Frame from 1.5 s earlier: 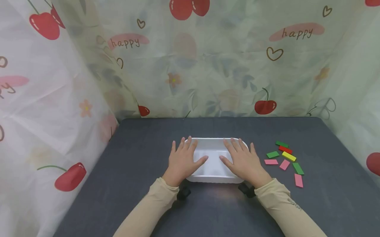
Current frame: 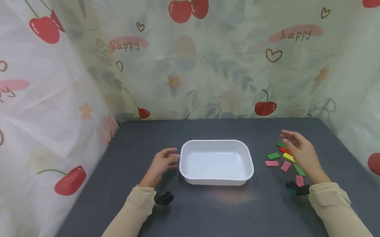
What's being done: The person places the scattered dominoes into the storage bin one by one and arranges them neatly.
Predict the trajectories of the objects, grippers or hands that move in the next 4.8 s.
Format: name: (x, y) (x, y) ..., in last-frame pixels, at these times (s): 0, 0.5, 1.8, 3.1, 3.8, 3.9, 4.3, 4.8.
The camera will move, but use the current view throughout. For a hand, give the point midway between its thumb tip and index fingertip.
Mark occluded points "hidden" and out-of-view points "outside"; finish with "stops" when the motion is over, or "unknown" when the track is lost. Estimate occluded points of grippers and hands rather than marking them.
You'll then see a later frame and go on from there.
right hand: (278, 135) (291, 140) (291, 164) (293, 167) (294, 166) (294, 166) (294, 166) (297, 165)

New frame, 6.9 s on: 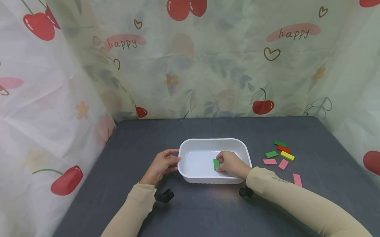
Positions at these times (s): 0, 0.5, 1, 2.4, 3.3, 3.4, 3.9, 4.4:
green domino: (216, 164) (216, 164) (205, 164) (189, 164) stops
right hand: (216, 163) (218, 165) (208, 164) (193, 164) (260, 130) (270, 130) (277, 138) (271, 147)

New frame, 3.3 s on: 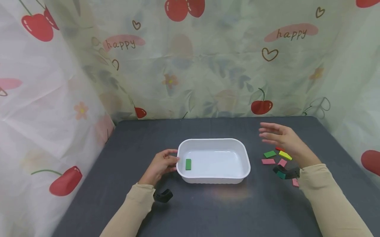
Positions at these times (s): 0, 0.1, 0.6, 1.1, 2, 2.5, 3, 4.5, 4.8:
green domino: (270, 154) (270, 154) (270, 154) (270, 154) (270, 154) (267, 150) (266, 152) (261, 141) (249, 137)
right hand: (258, 130) (268, 130) (275, 138) (269, 147) (269, 153) (268, 152) (269, 156) (258, 142) (246, 136)

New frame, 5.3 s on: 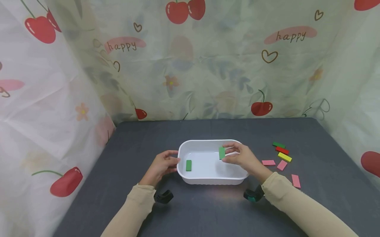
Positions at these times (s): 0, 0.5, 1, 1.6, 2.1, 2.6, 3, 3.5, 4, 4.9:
green domino: (222, 153) (214, 162) (215, 164) (214, 165) (214, 165) (214, 165) (207, 165) (200, 165) (197, 165) (194, 165)
right hand: (221, 151) (214, 161) (215, 163) (215, 164) (216, 164) (216, 165) (210, 165) (203, 165) (199, 165) (197, 165)

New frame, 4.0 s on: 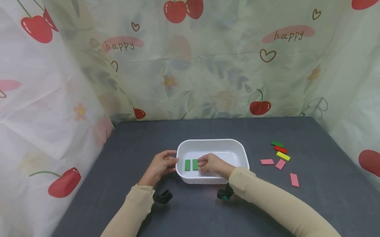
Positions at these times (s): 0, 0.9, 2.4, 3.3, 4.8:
right hand: (198, 164) (196, 164) (209, 150) (273, 128) (276, 138)

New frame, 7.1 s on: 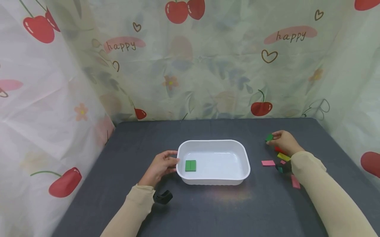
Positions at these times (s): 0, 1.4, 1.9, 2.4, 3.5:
dark green domino: (270, 138) (211, 163) (210, 166) stops
right hand: (266, 139) (211, 161) (210, 164) stops

